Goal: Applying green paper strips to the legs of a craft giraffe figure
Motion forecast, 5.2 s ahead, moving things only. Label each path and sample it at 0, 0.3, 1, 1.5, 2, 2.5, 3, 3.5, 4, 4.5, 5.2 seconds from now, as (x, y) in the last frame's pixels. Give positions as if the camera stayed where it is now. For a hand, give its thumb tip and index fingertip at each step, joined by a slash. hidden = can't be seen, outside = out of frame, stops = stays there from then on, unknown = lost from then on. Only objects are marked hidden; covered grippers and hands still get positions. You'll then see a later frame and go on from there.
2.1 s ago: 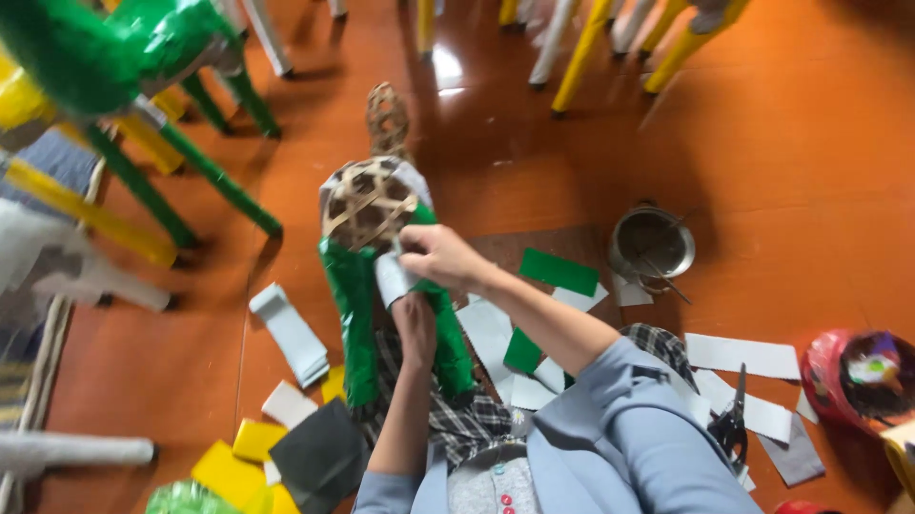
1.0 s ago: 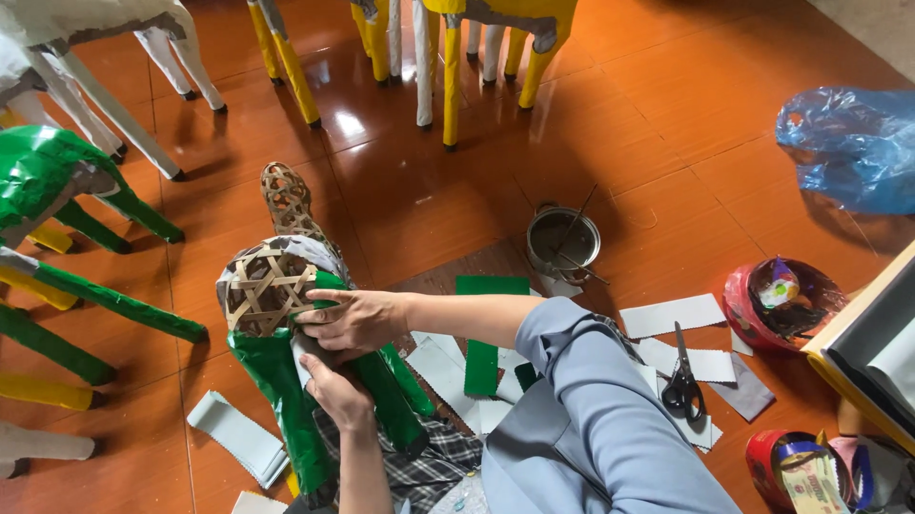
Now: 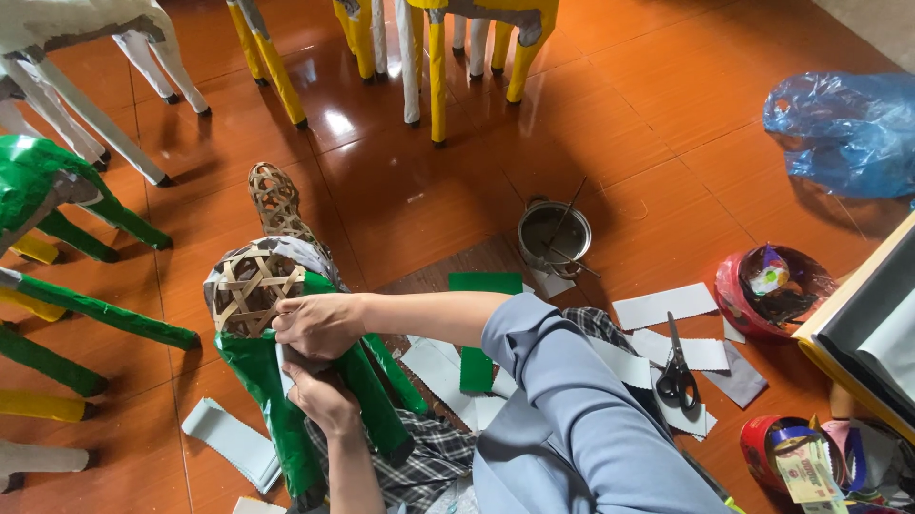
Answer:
bamboo giraffe frame with green legs: (279, 323) (274, 323) (264, 323) (262, 324) (269, 321) (273, 322) (279, 321) (282, 319) (287, 319) (283, 321) (294, 304)
green paper piece with white back: (286, 364) (283, 366) (291, 331) (308, 299) (315, 293) (314, 304) (316, 305) (323, 302) (326, 303) (319, 303) (334, 294)
left hand: (281, 366)/(298, 368) (284, 361)/(291, 333) (319, 338)/(286, 318) (336, 337)/(302, 302) (345, 329)/(312, 298) (351, 333)/(318, 302) (348, 337)/(316, 302) (354, 334)/(319, 304) (358, 336)/(325, 305) (365, 345)/(315, 314) (403, 375)/(346, 363)
right hand: (297, 353)/(316, 344) (287, 351)/(290, 345) (318, 351)/(315, 313) (326, 298)/(326, 300) (318, 283)/(319, 285) (320, 283)/(322, 291) (326, 284)/(328, 275) (321, 275)/(323, 274) (309, 270)/(313, 268) (311, 272)/(305, 262) (302, 311)/(298, 247)

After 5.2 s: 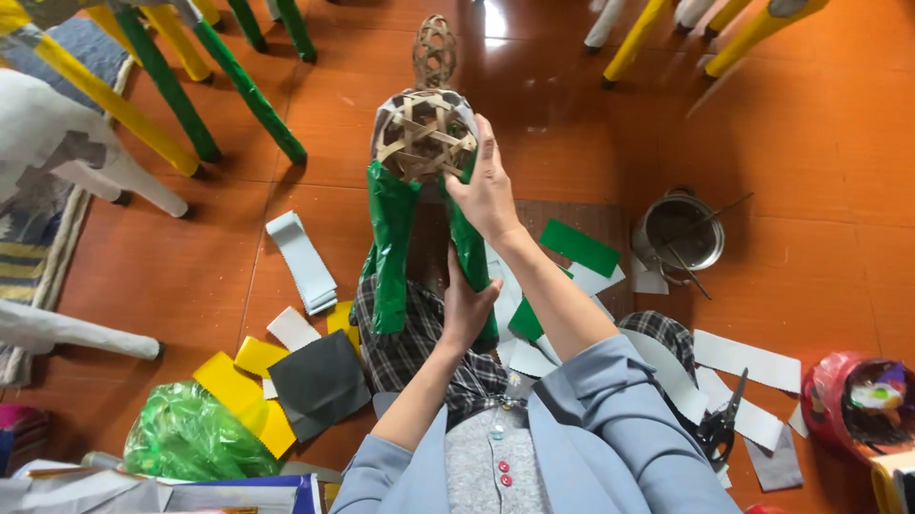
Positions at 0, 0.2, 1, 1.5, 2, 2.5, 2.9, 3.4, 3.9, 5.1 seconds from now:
bamboo giraffe frame with green legs: (425, 168) (427, 171) (431, 165) (404, 163) (401, 155) stops
green paper piece with white back: (460, 178) (463, 177) (470, 177) (451, 156) (444, 160) stops
short green paper strip: (530, 314) (530, 314) (530, 314) (530, 314) (545, 296) (582, 249) (586, 262) stops
long white-backed green paper strip: (661, 360) (661, 360) (661, 360) (661, 360) (661, 360) (661, 360) (661, 360) (661, 360) (654, 368) (869, 500)
green paper strip with white back: hidden hidden hidden (495, 304) (495, 304) (513, 308) (515, 310) (511, 295) (499, 291) (500, 293)
left hand: (499, 283)/(451, 245) (497, 287)/(448, 248) (403, 319)/(382, 271) (367, 317)/(390, 302) (502, 338)/(499, 328) (505, 332)/(493, 326) (513, 330)/(503, 330) (508, 302)/(502, 298) (497, 313)/(486, 307) (499, 312)/(498, 309)
right hand: (447, 177)/(478, 113) (446, 180)/(478, 114) (456, 323)/(479, 259) (525, 278)/(530, 258) (520, 330)/(526, 315) (632, 256)/(633, 253) (605, 275)/(618, 262) (507, 287)/(523, 271) (585, 333)/(597, 313) outside

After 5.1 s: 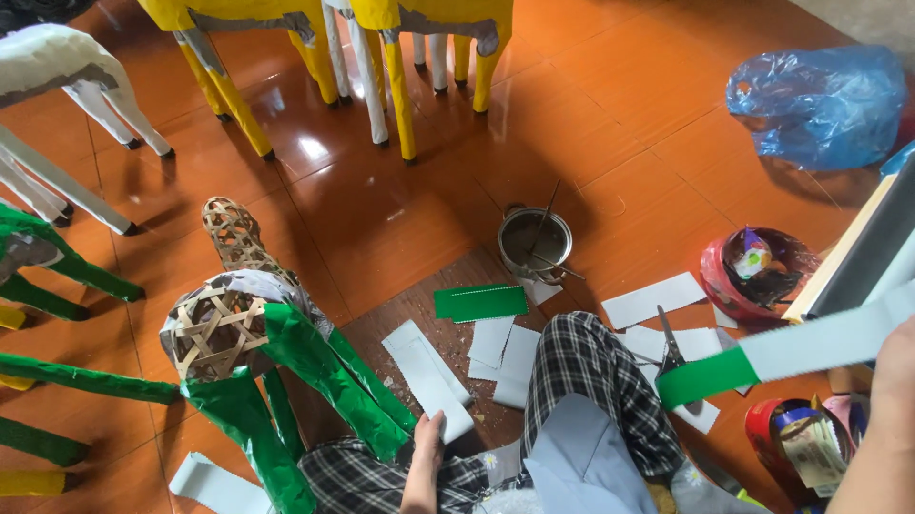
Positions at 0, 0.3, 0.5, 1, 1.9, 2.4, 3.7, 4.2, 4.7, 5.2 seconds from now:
long white-backed green paper strip: (808, 347) (725, 375) (687, 365) stops
thin glue brush: (556, 266) (556, 266) (556, 266) (555, 263) (487, 325) (409, 361) (443, 381) (434, 364) (442, 357) (427, 359)
left hand: (443, 406)/(442, 402) (447, 409)/(442, 402) (450, 404)/(436, 398) (443, 406)/(428, 398) (443, 397)/(429, 391) (447, 410)/(427, 413) (432, 413)/(433, 411) stops
right hand: (891, 315)/(900, 303) (727, 362)/(723, 351) (612, 316)/(611, 311) (558, 272)/(553, 268) (486, 325)/(480, 328) (443, 364)/(425, 359) (475, 402)/(463, 382) (466, 382)/(445, 368) (470, 374)/(455, 362) (464, 375)/(441, 362)

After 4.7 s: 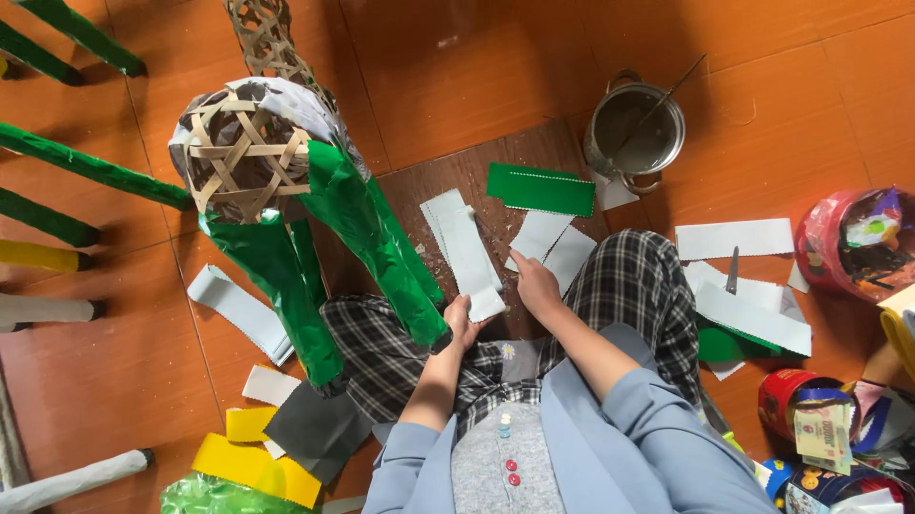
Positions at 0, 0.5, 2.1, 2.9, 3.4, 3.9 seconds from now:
green paper strip with white back: (469, 263) (473, 261) hidden (456, 256) (483, 280) (442, 288)
thin glue brush: (495, 238) (476, 235) (632, 173) stops
right hand: (525, 268)/(510, 249) (514, 265)/(493, 245) (525, 287)/(512, 281) (488, 285)/(486, 286) (510, 279)/(504, 277) (485, 287)/(473, 279)

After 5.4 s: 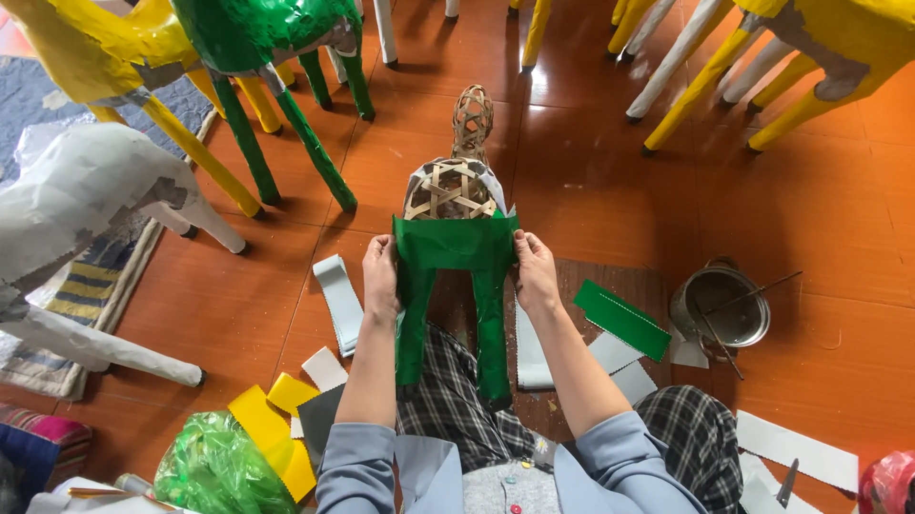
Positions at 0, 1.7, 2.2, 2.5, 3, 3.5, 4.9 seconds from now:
green paper strip with white back: (533, 350) (533, 350) (533, 350) (533, 350) (533, 333) (537, 331) (528, 341)
thin glue brush: (718, 343) (718, 343) (718, 343) (718, 343) (718, 343) (718, 343) (546, 339)
left hand: (393, 237)/(400, 242) (396, 211)/(423, 236) (398, 344)/(397, 333) (438, 400)/(455, 397) (522, 382)/(515, 380) (525, 378)/(520, 373) (519, 374)/(514, 369)
right hand: (518, 229)/(513, 245) (524, 242)/(511, 212) (562, 302)/(560, 294) (538, 393)/(542, 386) (534, 382)/(533, 375) (548, 390)/(549, 383) (571, 369)/(561, 351)

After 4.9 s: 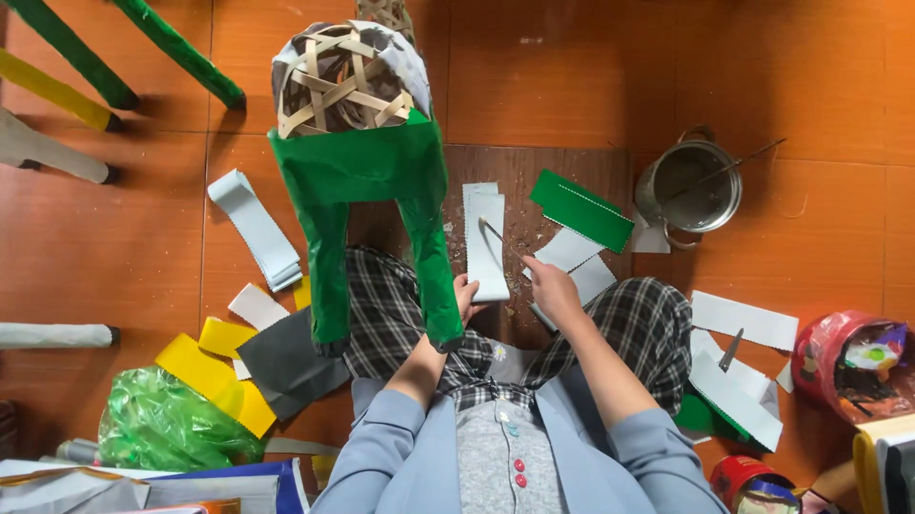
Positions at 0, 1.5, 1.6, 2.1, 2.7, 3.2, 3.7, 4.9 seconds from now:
green paper strip with white back: (486, 247) (491, 244) (491, 245) (492, 242) (490, 243) (495, 246) (497, 245) (308, 64)
thin glue brush: (506, 244) (509, 227) (514, 228) (512, 233) (516, 221) (670, 196) stops
left hand: (480, 280)/(474, 273) (484, 278)/(478, 278) (484, 278)/(478, 277) (487, 274)/(480, 275) (485, 275)/(477, 274) (480, 277)/(480, 272) (477, 262)/(476, 262) (161, 102)/(113, 30)
right hand: (534, 275)/(523, 255) (524, 262)/(518, 242) (531, 264)/(527, 244) (533, 259)/(527, 248) (544, 256)/(538, 249) (660, 241)/(661, 216) (514, 282)/(516, 285) (429, 57)/(414, 71)

